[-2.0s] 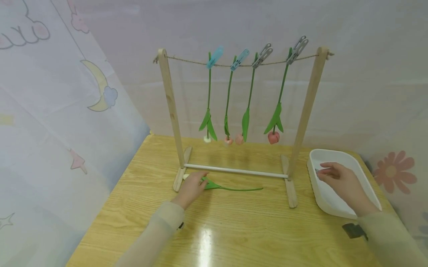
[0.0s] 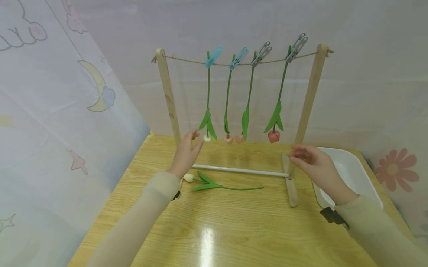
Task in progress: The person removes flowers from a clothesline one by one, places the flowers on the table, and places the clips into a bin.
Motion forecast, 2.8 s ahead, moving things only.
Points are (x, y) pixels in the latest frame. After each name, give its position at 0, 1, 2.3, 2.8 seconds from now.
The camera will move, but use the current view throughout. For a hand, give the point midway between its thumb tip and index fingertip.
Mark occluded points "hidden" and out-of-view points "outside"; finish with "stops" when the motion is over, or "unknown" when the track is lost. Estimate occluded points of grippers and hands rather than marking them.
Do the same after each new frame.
left hand: (205, 135) (207, 110) (214, 96) (217, 96)
right hand: (296, 153) (276, 134) (247, 79) (229, 52)

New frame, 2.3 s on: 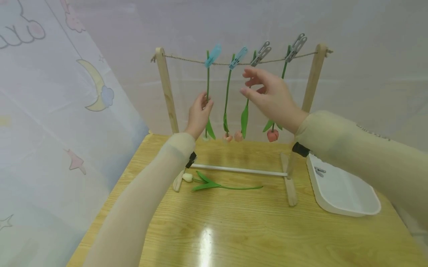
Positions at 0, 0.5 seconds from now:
right hand: (246, 79) (229, 52)

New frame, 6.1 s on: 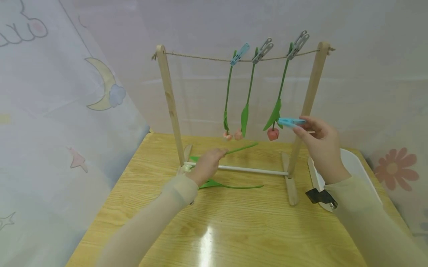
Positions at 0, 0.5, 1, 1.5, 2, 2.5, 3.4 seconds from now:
white tulip: (217, 156) (219, 161) (221, 165) (224, 168) (223, 169) (224, 174) (223, 178)
bright blue clothespin: (291, 122) (305, 133) (318, 143) (328, 152) (332, 157) (340, 159) (344, 157)
left hand: (228, 155) (231, 161) (233, 167) (236, 171) (236, 175) (237, 179) (237, 182)
right hand: (300, 122) (314, 133) (327, 145) (337, 154) (342, 158) (353, 159) (353, 155)

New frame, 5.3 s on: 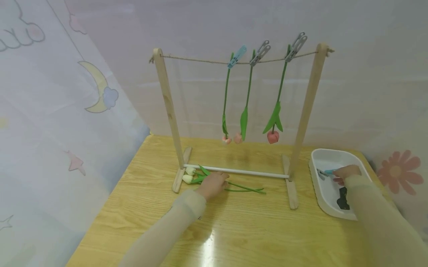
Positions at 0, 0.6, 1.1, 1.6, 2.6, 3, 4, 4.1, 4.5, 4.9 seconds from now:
left hand: (232, 182) (231, 179) (226, 176) (221, 169) (218, 148) (217, 132) (224, 114) (225, 113) (225, 105) unknown

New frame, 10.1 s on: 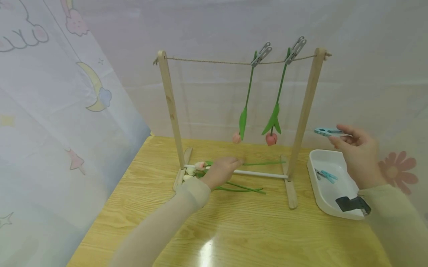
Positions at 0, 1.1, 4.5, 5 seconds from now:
pale pink tulip: (238, 164) (239, 173) (233, 184) (233, 183)
light blue clothespin: (329, 132) (337, 149) hidden (333, 174)
left hand: (244, 165) (247, 178) (243, 186) (241, 174)
right hand: (339, 132) (348, 148) unknown

